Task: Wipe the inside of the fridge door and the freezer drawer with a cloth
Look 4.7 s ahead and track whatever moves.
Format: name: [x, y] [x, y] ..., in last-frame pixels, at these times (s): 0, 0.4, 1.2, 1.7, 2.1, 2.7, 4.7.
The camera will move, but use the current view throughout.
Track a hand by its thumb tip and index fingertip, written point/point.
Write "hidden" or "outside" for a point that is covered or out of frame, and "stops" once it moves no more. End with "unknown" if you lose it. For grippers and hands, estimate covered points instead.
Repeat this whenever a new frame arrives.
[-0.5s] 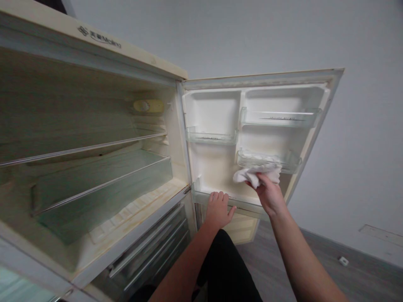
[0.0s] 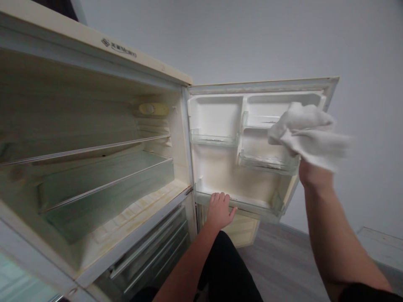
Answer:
white cloth: [307, 136] [251, 147] [273, 151] [248, 158] [221, 209] [224, 242] hidden
right hand: [296, 144]/[291, 128] [258, 149]/[246, 144] [283, 152]/[276, 152] [265, 165]/[253, 162] [233, 200]/[226, 198] [219, 221]/[222, 221] unknown

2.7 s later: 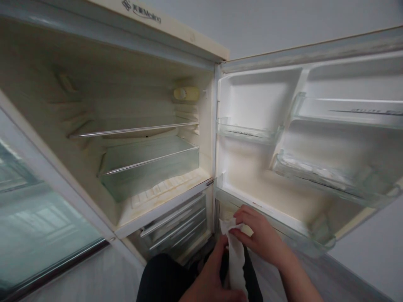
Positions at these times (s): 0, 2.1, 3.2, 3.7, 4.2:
white cloth: [235, 252] hidden [313, 217] [280, 202] [236, 173]

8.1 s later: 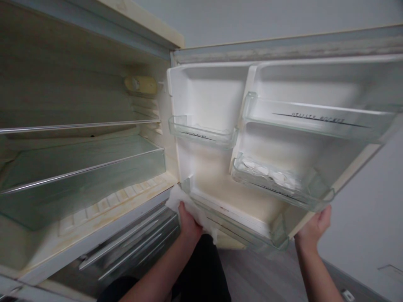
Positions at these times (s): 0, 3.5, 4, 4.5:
white cloth: [188, 208] [284, 249] [289, 248] [225, 216]
left hand: [184, 199]/[195, 193] [277, 261]/[286, 245] [288, 260]/[294, 250] [220, 220]/[218, 213]

